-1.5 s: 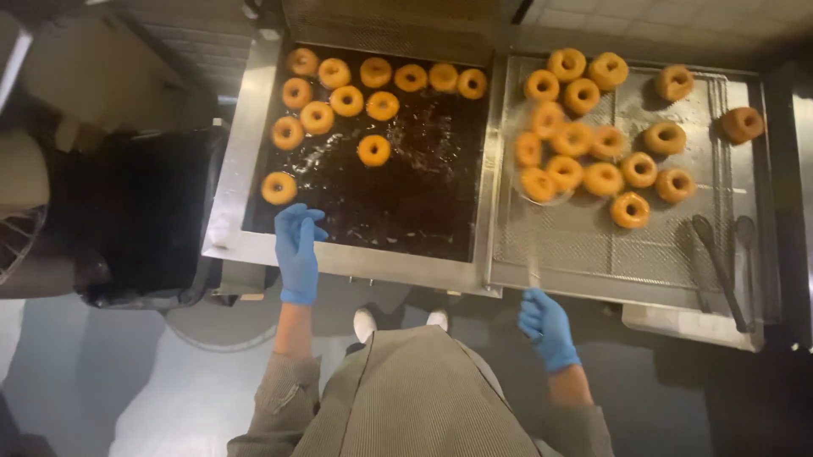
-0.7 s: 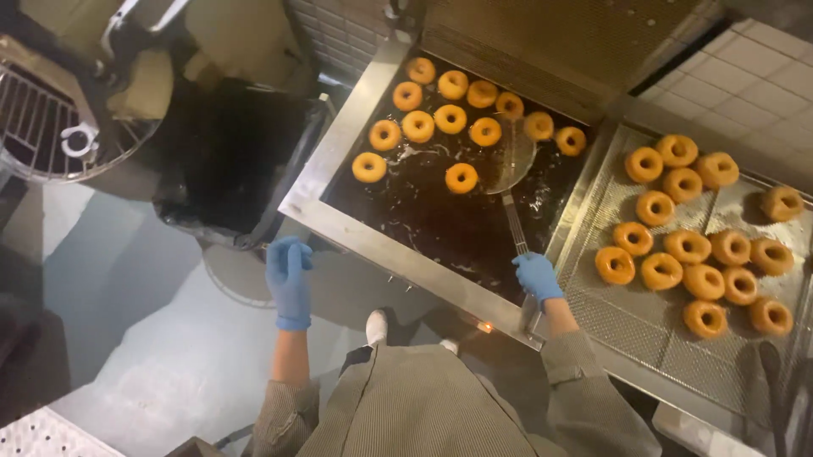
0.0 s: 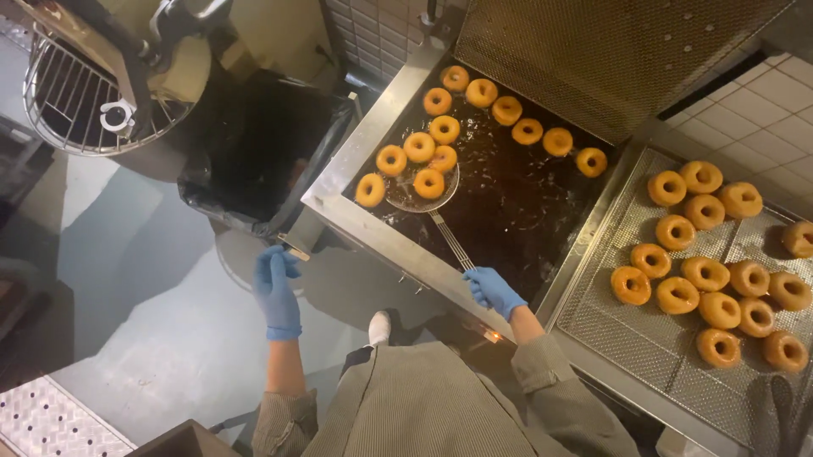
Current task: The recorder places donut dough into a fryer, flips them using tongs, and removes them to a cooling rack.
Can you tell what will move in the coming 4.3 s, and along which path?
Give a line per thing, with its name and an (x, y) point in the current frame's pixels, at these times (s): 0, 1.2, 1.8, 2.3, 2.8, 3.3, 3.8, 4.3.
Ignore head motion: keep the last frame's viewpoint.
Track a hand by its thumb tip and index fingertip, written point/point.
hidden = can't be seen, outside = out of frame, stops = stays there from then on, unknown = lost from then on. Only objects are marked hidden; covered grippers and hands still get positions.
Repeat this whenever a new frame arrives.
wire skimmer: (426, 193) (454, 167) (675, 236) (731, 242) (467, 176) (555, 164) (595, 201) (672, 270)
batch of fried donuts: (413, 165) (439, 126) (739, 203) (766, 245) (766, 245) (766, 245) (766, 245) hidden
batch of fried donuts: hidden (562, 140) (562, 140) (562, 140) (562, 140) (558, 138) (603, 173) outside
left hand: (277, 258)/(284, 251) (293, 239)/(301, 238) (441, 226)/(448, 228) (443, 224)/(450, 224) (347, 214)/(356, 213) (309, 220)/(319, 218) (400, 212)/(409, 210) (457, 221)/(465, 223)
right hand: (468, 273)/(468, 281) (489, 285)/(487, 295) (621, 365)/(612, 365) (687, 383)/(681, 388) (509, 281)/(507, 288) (539, 236)/(537, 238) (567, 320)/(561, 324) (603, 390)/(598, 394)

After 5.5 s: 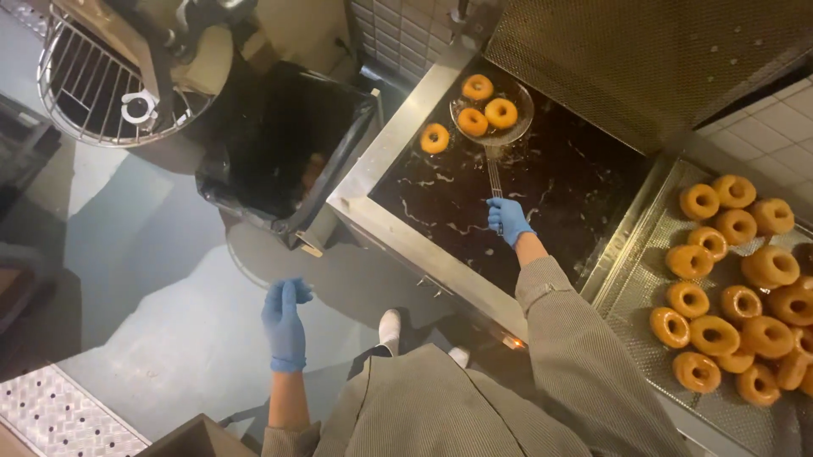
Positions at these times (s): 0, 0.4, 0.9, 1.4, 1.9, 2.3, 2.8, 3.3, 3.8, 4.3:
wire skimmer: (492, 129) (507, 158) (445, 197) (590, 278) outside outside outside outside outside outside
batch of fried donuts: (476, 114) (491, 140) (443, 175) (601, 245) outside outside stops
left hand: (288, 286)/(300, 282) (303, 268)/(314, 264) (310, 254)/(322, 256) (370, 276)/(387, 272) (509, 339)/(521, 333) (564, 361)/(572, 350) (605, 398)/(615, 383) (620, 383)/(627, 369) (618, 380)/(625, 368) (573, 374)/(577, 355)
right hand: (493, 199)/(490, 201) (510, 259)/(501, 265) (460, 310)/(458, 316) (532, 426)/(522, 426) outside outside outside outside outside outside

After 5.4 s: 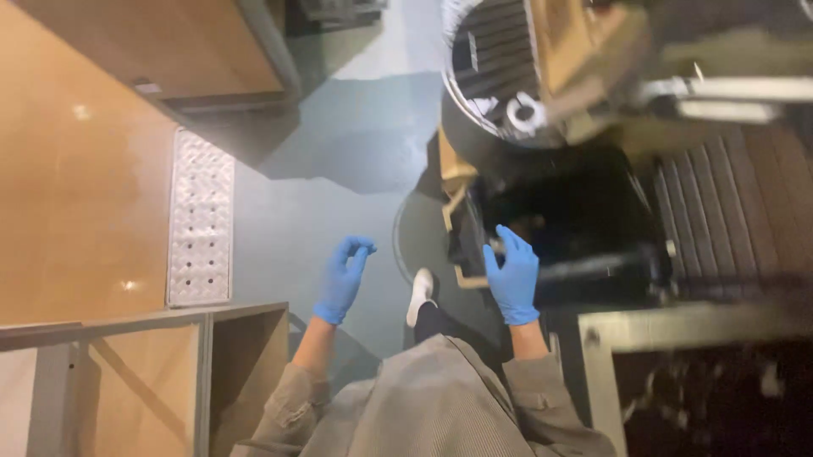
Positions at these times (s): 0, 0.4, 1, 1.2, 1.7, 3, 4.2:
lined baking tray: hidden hidden outside outside outside outside (384, 187)
left hand: (364, 250)/(369, 245) (297, 179)/(303, 181) (231, 18)/(228, 9) (227, 27)/(220, 18) (241, 48)/(241, 46) outside (289, 118)/(284, 144)
right hand: (486, 250)/(499, 228) (418, 113)/(422, 93) outside outside outside (482, 124)/(491, 107) (500, 291)/(501, 279)

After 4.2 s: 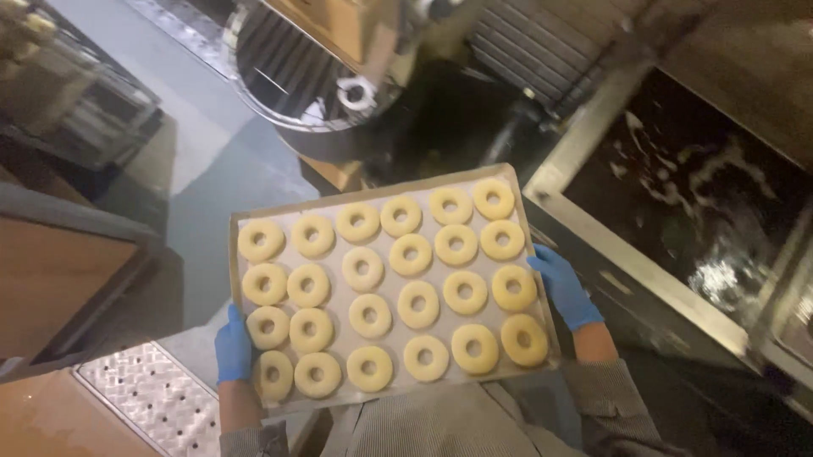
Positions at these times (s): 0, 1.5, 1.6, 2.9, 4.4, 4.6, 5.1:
lined baking tray: (391, 289) (596, 407) (596, 405) (587, 406) (618, 414) (617, 415) (627, 419)
raw dough ring: (523, 339) (523, 339) (708, 341) outside outside stops
raw dough ring: (474, 348) (474, 348) (474, 348) (782, 301) (773, 184) stops
raw dough ring: (513, 287) (513, 287) (513, 287) (513, 287) (681, 357) (784, 347) outside
raw dough ring: (465, 292) (465, 292) (465, 292) (465, 292) (747, 403) outside outside
left hand: (233, 305)/(249, 325) outside outside outside outside outside outside
right hand: (532, 260)/(520, 249) (665, 300)/(663, 297) (655, 299)/(661, 296) (736, 279)/(740, 258) (643, 345)/(645, 326) (687, 308)/(697, 282) (693, 250)/(690, 239)

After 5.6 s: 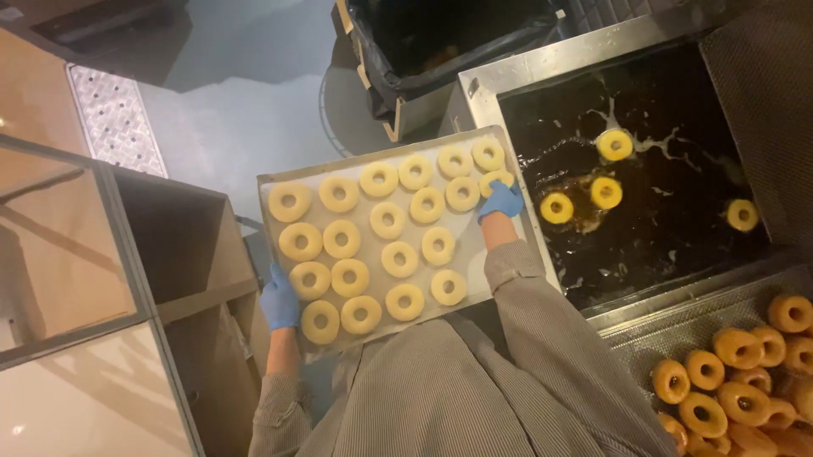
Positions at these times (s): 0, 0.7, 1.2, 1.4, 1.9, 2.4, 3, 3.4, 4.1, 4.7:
lined baking tray: (396, 239) (395, 240) (395, 235) (403, 236) (407, 239) (410, 239) (414, 239) stops
raw dough ring: (497, 184) (500, 181) (529, 174) (550, 170) stops
raw dough ring: (462, 194) (497, 188) (520, 183) (541, 178) stops
raw dough ring: (488, 154) (488, 154) (488, 154) (490, 144) (458, 140) (491, 156) (558, 188) (602, 209) stops
raw dough ring: (455, 161) (455, 161) (455, 161) (455, 161) (455, 161) (488, 163) (522, 193) (557, 225) stops
raw dough ring: (414, 173) (414, 173) (414, 173) (414, 173) (414, 173) (414, 173) (414, 173) (419, 177) (570, 177) (619, 192)
raw dough ring: (427, 206) (427, 206) (427, 206) (427, 206) (427, 206) (427, 206) (427, 206) (427, 206) (566, 184) (577, 180)
raw dough ring: (438, 245) (438, 245) (438, 245) (438, 245) (438, 245) (438, 245) (438, 245) (438, 245) (438, 245) (458, 247)
left hand: (274, 265)/(287, 284) (275, 263)/(289, 280) (276, 262)/(288, 276) (280, 261)/(292, 280) (285, 265)/(300, 282) (288, 267)/(299, 281) (292, 266)/(305, 284) (292, 268)/(305, 286) (287, 263)/(300, 279) (295, 265)/(305, 280)
right hand: (495, 179)/(500, 177) (509, 183)/(528, 164) (526, 155)/(533, 146) (504, 146)/(501, 141) (488, 135)/(495, 119) (497, 152)/(515, 137) (469, 150)/(471, 143) (433, 170)/(442, 163) (572, 173)/(588, 159) (459, 245)/(464, 231)

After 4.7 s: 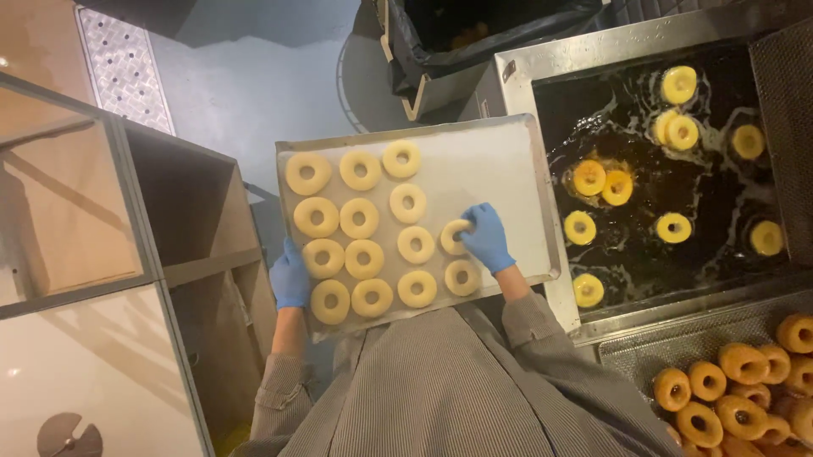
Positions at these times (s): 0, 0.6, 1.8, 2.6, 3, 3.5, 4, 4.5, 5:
lined baking tray: (417, 225) (415, 221) (419, 229) (403, 232) (412, 239) (400, 230) (399, 228) (449, 240) (450, 244)
raw dough ring: (457, 236) (484, 268) hidden hidden hidden hidden hidden hidden hidden
raw dough ring: (401, 159) (401, 159) (404, 182) (582, 185) hidden hidden hidden hidden hidden
raw dough ring: (408, 202) (408, 202) (408, 202) (575, 194) hidden hidden hidden hidden hidden
raw dough ring: (415, 244) (415, 244) (415, 244) (415, 244) (417, 255) (435, 295) (615, 203) hidden hidden
raw dough ring: (417, 288) (417, 288) (417, 288) (417, 288) (417, 288) (421, 296) (602, 204) hidden hidden
raw dough ring: (360, 170) (360, 170) (360, 170) (360, 170) (360, 170) (360, 170) (360, 170) (360, 170) (357, 190)
left hand: (289, 242)/(298, 258) (287, 241)/(299, 256) (289, 251)/(303, 267) (281, 248)/(288, 264) (290, 250)/(297, 265) (292, 247)/(296, 260) (288, 243)/(295, 256) (324, 247)/(329, 255) (321, 254)/(329, 267)
right hand: (459, 236)/(464, 222) (487, 270)/(496, 251) (411, 177)/(416, 153) (580, 184)/(594, 174) (415, 252)/(421, 234) (435, 295)/(435, 276) (602, 202)/(624, 188) (427, 164)/(424, 151) (355, 192)/(361, 169)

